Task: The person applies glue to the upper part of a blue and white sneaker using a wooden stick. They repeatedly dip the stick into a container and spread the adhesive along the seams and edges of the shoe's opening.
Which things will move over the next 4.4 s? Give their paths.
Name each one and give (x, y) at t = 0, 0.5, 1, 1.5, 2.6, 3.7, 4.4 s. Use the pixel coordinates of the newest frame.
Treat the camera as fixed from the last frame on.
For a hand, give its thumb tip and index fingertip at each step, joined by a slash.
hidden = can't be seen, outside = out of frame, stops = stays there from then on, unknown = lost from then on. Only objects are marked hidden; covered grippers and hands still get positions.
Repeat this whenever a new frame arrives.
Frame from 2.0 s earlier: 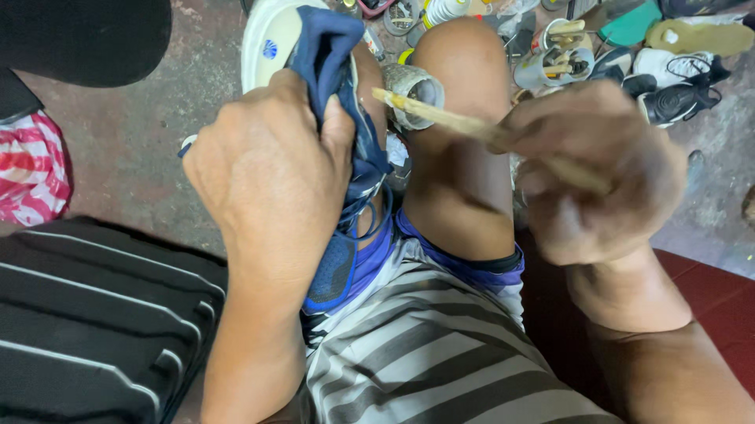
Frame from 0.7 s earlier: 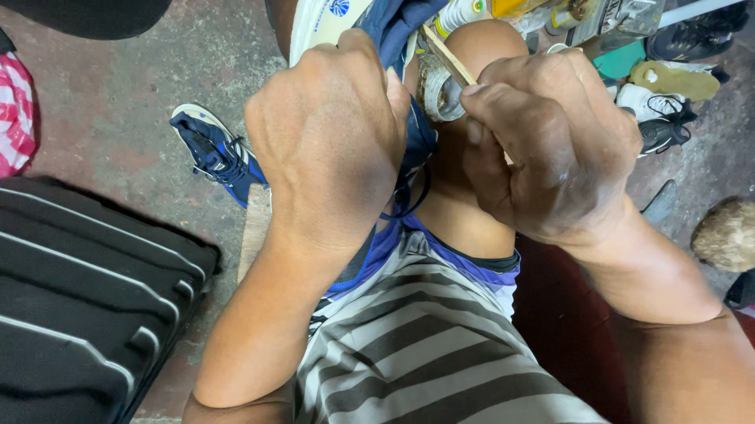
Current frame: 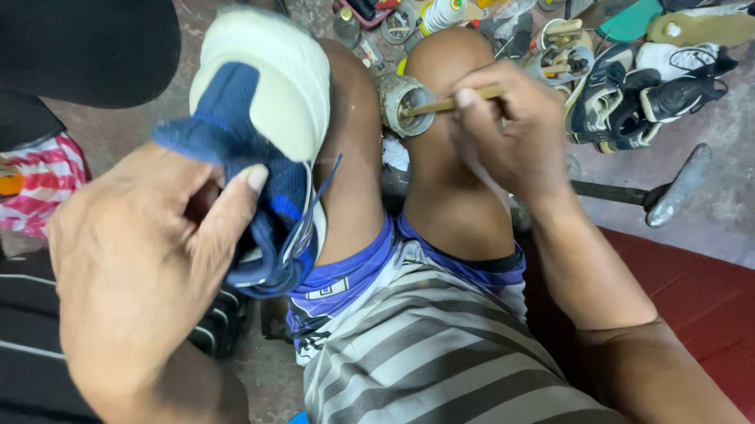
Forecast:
blue and white sneaker: (265, 159) (296, 162) (267, 172) (295, 161) (264, 209) (264, 208) (269, 206)
wooden glue stick: (451, 104) (470, 79) outside hidden (458, 165) (388, 210) (393, 214)
left hand: (263, 175)/(214, 190) (300, 190)/(269, 190) (325, 176)/(294, 163) (304, 160)/(281, 128) (348, 232)/(339, 187) (352, 212)/(350, 175) (356, 208)/(355, 173)
right hand: (465, 92)/(464, 92) (494, 60)/(485, 66) (710, 26)/(685, 48) (745, 38)/(712, 52) (486, 156)/(476, 143) (419, 246)/(388, 223) (418, 254)/(398, 231)

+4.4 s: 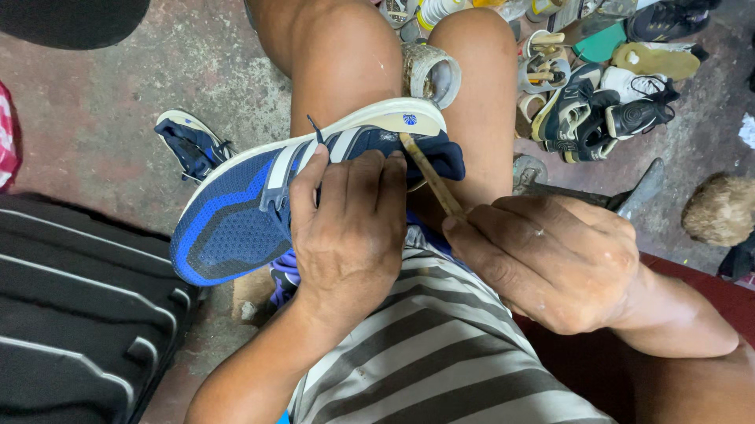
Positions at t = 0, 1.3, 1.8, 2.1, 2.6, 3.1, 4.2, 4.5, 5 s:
blue and white sneaker: (295, 183) (348, 168) (350, 172) (347, 167) (309, 179) (290, 184) (284, 191) stops
wooden glue stick: (448, 203) (517, 111) (462, 91) (506, 88) (555, 204) (444, 211) (511, 220) (458, 225) (437, 219)
left hand: (392, 194)/(396, 155) (382, 195)/(378, 177) (373, 205)/(371, 184) (389, 196)/(385, 175) (392, 200)/(391, 170) (383, 205)/(391, 164) (385, 190)/(388, 161) (388, 198)/(388, 167) (391, 200)/(391, 164)
right hand: (471, 247)/(457, 222) (527, 126)/(536, 110) (467, 91)/(468, 86) (548, 79)/(536, 81) (593, 232)/(583, 207) (462, 239)/(458, 229) (520, 244)/(546, 209) (460, 251)/(487, 241) (421, 248)/(438, 241)

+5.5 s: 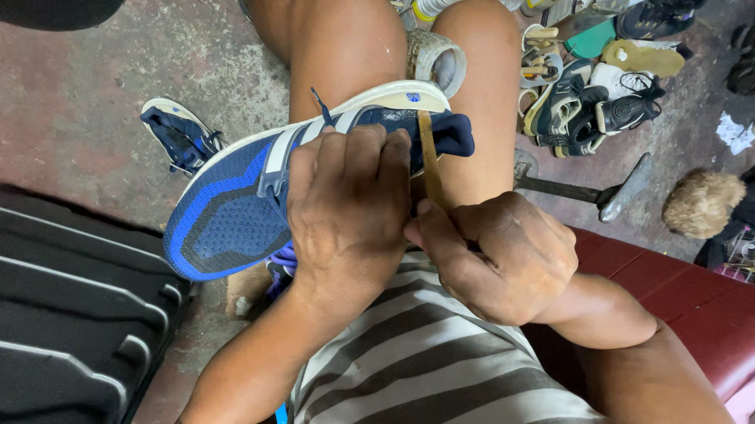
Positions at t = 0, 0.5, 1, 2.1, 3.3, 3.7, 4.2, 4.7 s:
blue and white sneaker: (297, 163) (302, 153) (301, 159) (293, 167) (366, 146) (344, 153) (316, 160) (311, 155)
wooden glue stick: (434, 188) (448, 184) (456, 191) (572, 152) (504, 71) (576, 103) (479, 199) (461, 193)
left hand: (404, 174)/(401, 133) (397, 164)/(397, 135) (399, 169)/(404, 135) (403, 175)/(400, 140) (405, 170)/(403, 149) (413, 167)/(406, 148) (406, 168)/(402, 144) (408, 171)/(409, 138)
right hand: (415, 228)/(421, 213) (439, 218)/(449, 199) (447, 226)/(455, 205) (506, 162)/(517, 145) (532, 70)/(520, 64) (656, 105)/(625, 99) (477, 227)/(503, 202) (449, 222)/(471, 198)

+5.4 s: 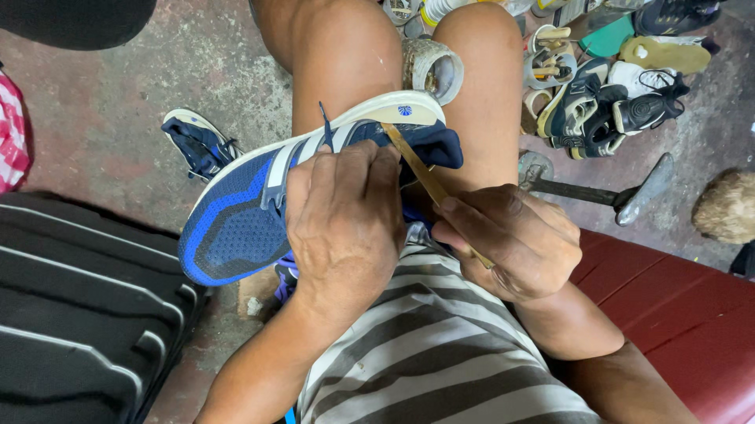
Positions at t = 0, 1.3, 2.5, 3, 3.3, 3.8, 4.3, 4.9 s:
blue and white sneaker: (297, 171) (287, 171) (338, 162) (314, 174) (303, 175) (302, 173) (297, 175) (293, 182)
wooden glue stick: (439, 198) (642, 116) (496, 89) (483, 224) (454, 208) (447, 210) (449, 202) (454, 215)
left hand: (389, 174)/(391, 146) (383, 172)/(384, 153) (386, 187)/(381, 168) (399, 182)/(394, 161) (394, 178)/(388, 160) (395, 173)/(392, 154) (390, 174)/(390, 150) (394, 187)/(392, 156)
right hand: (428, 226)/(454, 202) (703, 163)/(691, 125) (534, 89)/(525, 81) (512, 236)/(526, 234) (449, 235)/(483, 215) (435, 243)/(461, 228) (440, 230)/(454, 210) (451, 230)/(473, 226)

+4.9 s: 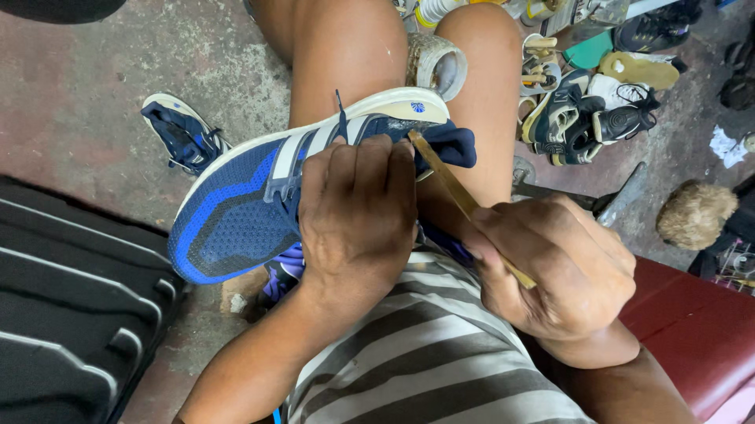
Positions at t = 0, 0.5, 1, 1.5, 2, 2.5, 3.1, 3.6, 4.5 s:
blue and white sneaker: (301, 171) (301, 172) (298, 173) (300, 171) (319, 162) (351, 160) (320, 164) (302, 173) (300, 176)
wooden glue stick: (468, 207) (469, 195) (455, 190) (452, 194) (559, 102) (471, 80) (592, 153) (470, 209) (468, 196)
left hand: (403, 180)/(403, 149) (404, 178)/(401, 152) (404, 182)/(399, 145) (405, 183)/(399, 146) (392, 185)/(389, 170) (390, 188)/(385, 170) (405, 180)/(395, 170) (396, 195)/(400, 161) (396, 191)/(402, 156)
right hand: (464, 223)/(489, 219) (486, 217)/(485, 203) (499, 242)/(453, 203) (496, 232)/(453, 201) (589, 105)/(587, 89) (477, 86)/(475, 75) (670, 165)/(621, 160) (493, 238)/(486, 230) (492, 229)/(477, 211)

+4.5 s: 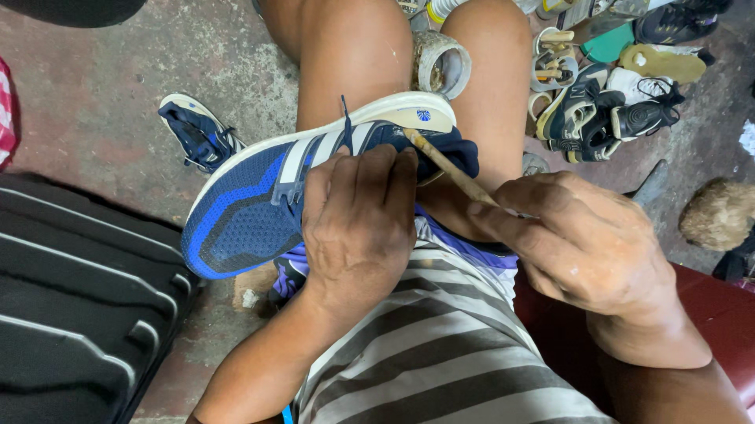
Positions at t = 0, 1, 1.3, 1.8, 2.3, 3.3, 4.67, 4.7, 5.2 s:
blue and white sneaker: (309, 171) (312, 169) (313, 169) (310, 167) (313, 168) (347, 160) (304, 179) stops
wooden glue stick: (474, 191) (465, 186) (464, 183) (476, 192) (470, 192) (465, 70) (456, 196) (458, 197) (472, 192)
right hand: (498, 224)/(483, 205) (496, 217)/(480, 198) (496, 220)/(477, 195) (498, 228)/(486, 205) (506, 230)/(487, 205) (473, 73)/(465, 68) (487, 248)/(466, 215) (488, 250)/(465, 216) (499, 232)/(478, 204)

